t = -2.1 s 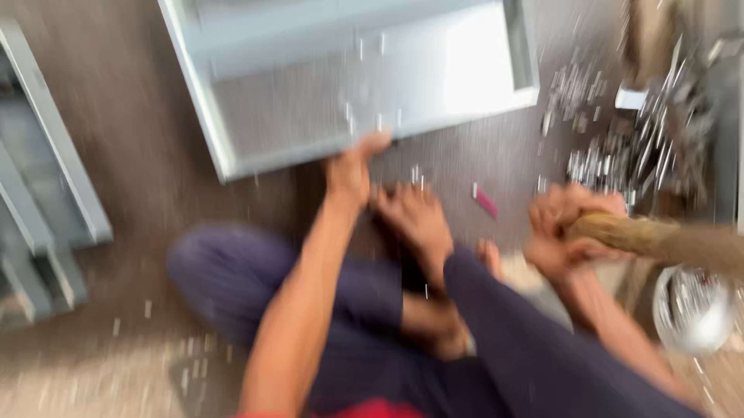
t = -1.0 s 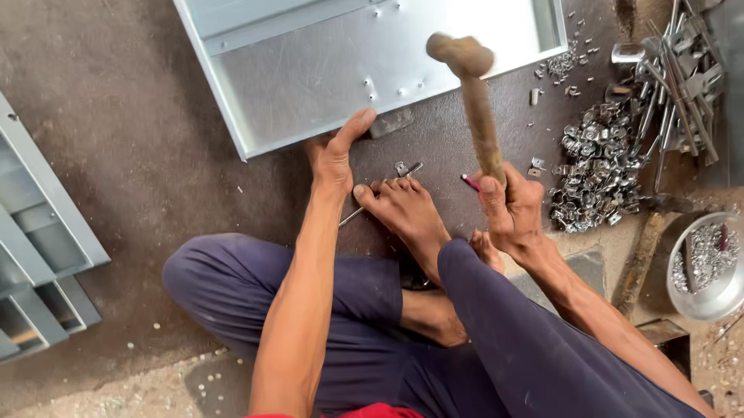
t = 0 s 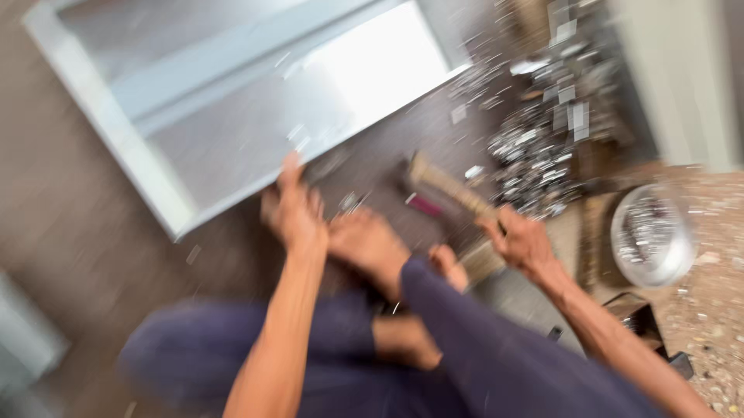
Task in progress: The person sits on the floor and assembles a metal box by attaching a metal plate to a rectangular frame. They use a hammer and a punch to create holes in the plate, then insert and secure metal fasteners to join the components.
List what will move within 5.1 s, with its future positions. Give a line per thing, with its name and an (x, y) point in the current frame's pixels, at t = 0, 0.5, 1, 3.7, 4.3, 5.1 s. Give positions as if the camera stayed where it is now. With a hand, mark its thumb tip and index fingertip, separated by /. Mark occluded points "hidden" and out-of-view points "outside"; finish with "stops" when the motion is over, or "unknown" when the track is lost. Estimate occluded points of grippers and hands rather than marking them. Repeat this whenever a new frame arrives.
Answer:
galvanized metal door panel with rim and centre rib: (250, 75) (262, 49) (262, 49) (216, 27) (323, 84) (300, 102)
small wooden-handled ball-peen hammer: (453, 192) (488, 213) stops
small shiny latch bracket: hidden (509, 165) hidden (222, 20) hidden hidden
left hand: (298, 158)/(298, 171) (475, 164)/(484, 160) (403, 151)/(410, 141) (205, 30)/outside (332, 177)/(331, 165) (343, 191)/(322, 178)
right hand: (481, 221)/(498, 226) (492, 160)/(490, 154) (508, 95)/(510, 89) (238, 27)/(241, 2) (365, 138)/(364, 137) (409, 167)/(418, 153)

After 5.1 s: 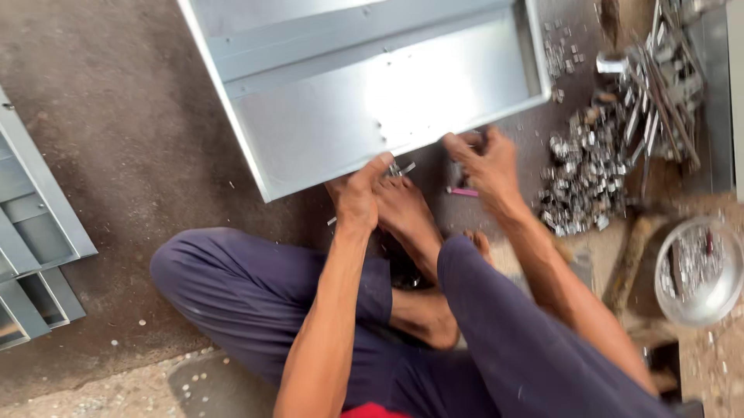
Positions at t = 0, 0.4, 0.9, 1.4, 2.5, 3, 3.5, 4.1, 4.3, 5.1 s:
galvanized metal door panel with rim and centre rib: (360, 58) (374, 59) (385, 73) (386, 74) (398, 6) (391, 33) (395, 38) (401, 58) (397, 41) (394, 30)
small wooden-handled ball-peen hammer: (471, 180) (524, 207) (439, 158) (611, 241) (523, 173) (523, 173) (516, 173) (453, 168) (611, 110) (507, 177)
left hand: (386, 159)/(366, 141) (389, 164)/(362, 140) (386, 160)/(364, 139) (387, 165)/(362, 141) (346, 47)/(355, 53) (376, 123)/(387, 131) (314, 114)/(292, 118) (316, 124)/(283, 116) (318, 125)/(286, 107) (360, 131)/(326, 113)
right hand: (458, 149)/(470, 136) (537, 241)/(548, 232) (463, 211)/(461, 203) (369, 205)/(385, 188) (341, 96)/(349, 76) (399, 137)/(400, 110) (528, 195)/(551, 182) (475, 209)/(479, 222) (466, 208)/(469, 221) (527, 207)/(539, 210)

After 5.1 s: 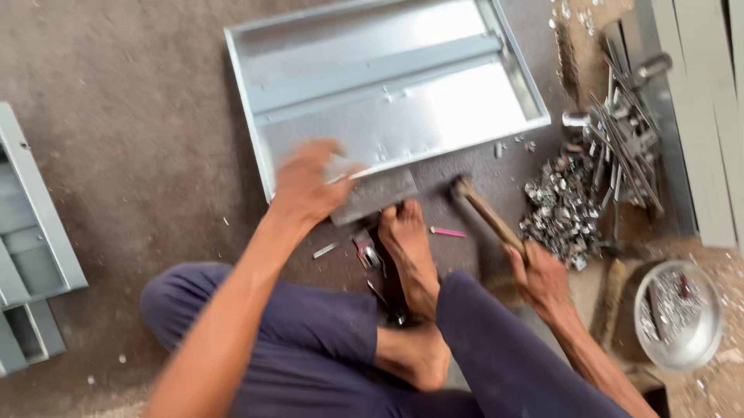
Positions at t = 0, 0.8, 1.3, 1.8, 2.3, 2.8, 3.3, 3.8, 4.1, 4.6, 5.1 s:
galvanized metal door panel with rim and centre rib: (384, 91) (398, 84) (384, 69) (370, 127) (370, 127) (370, 127) (370, 127) (370, 127) (370, 127) (370, 127) (366, 118)
steel sliding latch bolt with handle: (357, 240) (347, 248) (349, 290) (351, 168) (370, 143) (336, 109) (322, 103) stops
small shiny latch bracket: hidden (311, 96) (308, 83) (307, 159) (307, 159) hidden hidden hidden hidden hidden (300, 140)
left hand: (352, 175)/(323, 158) (363, 242)/(363, 225) (374, 278)/(382, 265) (382, 179)/(384, 157) (409, 153)/(409, 146) (385, 105)/(382, 104) (351, 113)/(346, 106) (351, 110)/(350, 103) (348, 107)/(353, 103) (347, 105)/(353, 101) (296, 129)/(295, 114)
right hand: (510, 247)/(521, 251) (462, 196)/(442, 192) (437, 179)/(432, 192) (541, 145)/(547, 135) (541, 127)/(543, 121) (531, 119)/(535, 115) (359, 92)/(361, 89) (363, 78)/(365, 72) (365, 112)/(363, 105) (358, 109)/(371, 92) (354, 108)/(351, 97)

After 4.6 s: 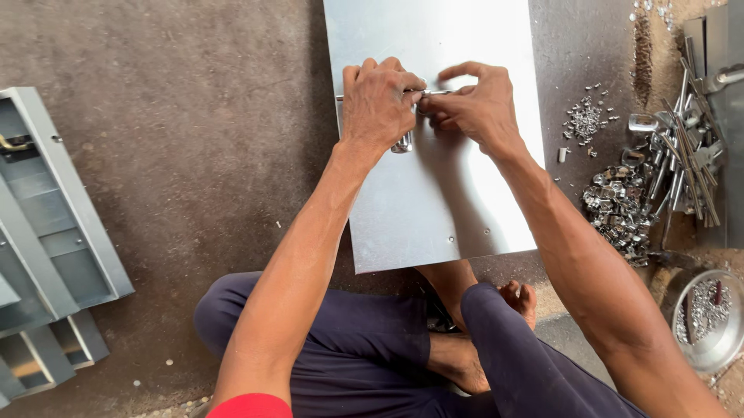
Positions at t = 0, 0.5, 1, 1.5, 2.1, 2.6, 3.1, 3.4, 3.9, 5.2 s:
galvanized metal door panel with rim and centre rib: (436, 116) (435, 109) (650, 104) (422, 111) (411, 106) (356, 50) (387, 59) (381, 120) (369, 116) (373, 108)
small wooden-handled ball-peen hammer: (575, 234) (575, 234) (575, 234) (575, 234) (575, 234) (575, 234) (552, 224) (543, 220) (580, 239) (491, 169)
steel sliding latch bolt with handle: (401, 99) (392, 98) (425, 151) (461, 210) (450, 185) (395, 133) (426, 135) (442, 226) (439, 219) (433, 218)
rectangular iron anvil block: hidden hidden hidden hidden hidden (423, 202) (460, 130) hidden hidden hidden
left hand: (417, 94)/(423, 90) (368, 122)/(358, 101) (658, 191)/(716, 30) (419, 233)/(453, 211) (357, 148)/(390, 124) (318, 71)/(350, 51) (393, 82)/(408, 76) (388, 166)/(396, 161) (386, 165)/(386, 159) (395, 159)/(377, 146)
right hand: (430, 100)/(442, 80) (423, 98)/(418, 84) outside (474, 149)/(440, 135) (470, 157)/(443, 143) (409, 229)/(423, 159) (439, 98)/(458, 106) (544, 229)/(569, 213) (582, 286)/(575, 270) (493, 213)/(485, 205)

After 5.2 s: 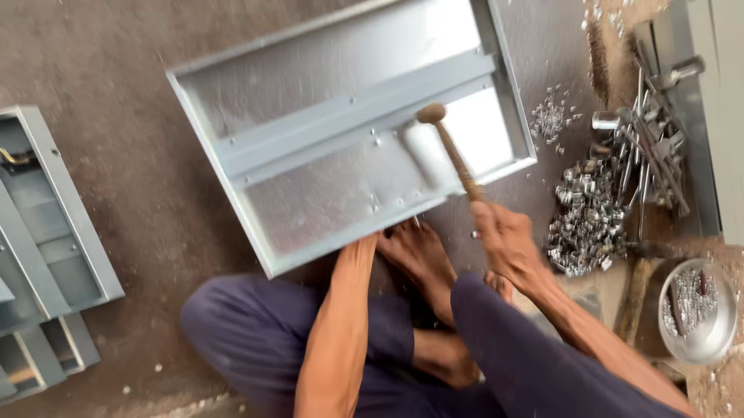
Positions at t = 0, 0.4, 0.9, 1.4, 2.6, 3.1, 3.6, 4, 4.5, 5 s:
galvanized metal door panel with rim and centre rib: (355, 122) (418, 123) (412, 116) (416, 109) (409, 116) (409, 99) (335, 1) outside outside outside
small wooden-handled ball-peen hammer: (459, 168) (544, 141) (545, 132) (540, 124) (500, 231) (506, 245) (494, 205) (499, 212) stops
steel sliding latch bolt with handle: (416, 222) (456, 224) (455, 220) (449, 215) (446, 208) (449, 206) hidden hidden hidden hidden
rectangular iron anvil block: hidden hidden hidden hidden hidden hidden (395, 102) (395, 102) (395, 96) (439, 197)
left hand: (376, 167)/(361, 157) (413, 180)/(394, 166) (418, 172)/(391, 157) (431, 177)/(396, 154) (396, 204)/(436, 155) (389, 192)/(424, 151) unknown
right hand: (466, 211)/(461, 205) (527, 196)/(545, 190) (530, 183)/(549, 183) (520, 185)/(538, 179) (454, 227)/(459, 222) (512, 286)/(513, 272) (510, 240)/(522, 230) (487, 188)/(484, 178) (395, 254)/(384, 243) (391, 229)/(392, 216)

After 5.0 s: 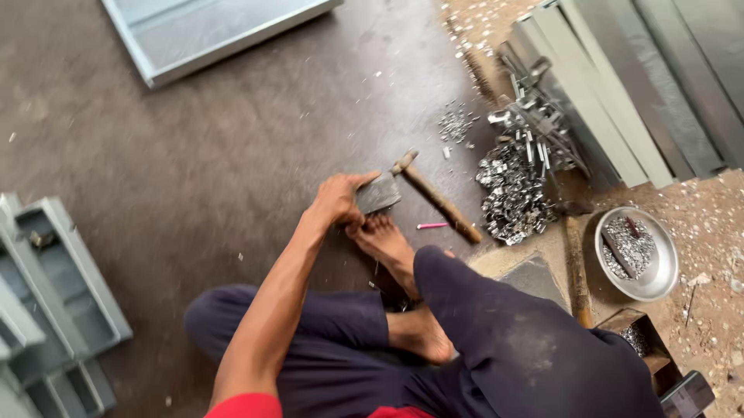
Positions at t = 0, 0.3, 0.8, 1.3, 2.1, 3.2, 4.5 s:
galvanized metal door panel with a pale smudge: hidden (415, 46) (341, 152) (340, 134) (340, 134) (338, 138) (329, 151)
left hand: (361, 221)/(378, 167) (381, 222)/(366, 188) outside outside/(401, 404) outside (309, 220)/(316, 218) (285, 244)/(289, 246)
right hand: (348, 233)/(348, 223) (391, 138)/(387, 136) (420, 159)/(416, 171) (379, 250)/(375, 238) (366, 256)/(364, 259) (414, 181)/(416, 172) (455, 194)/(455, 189)

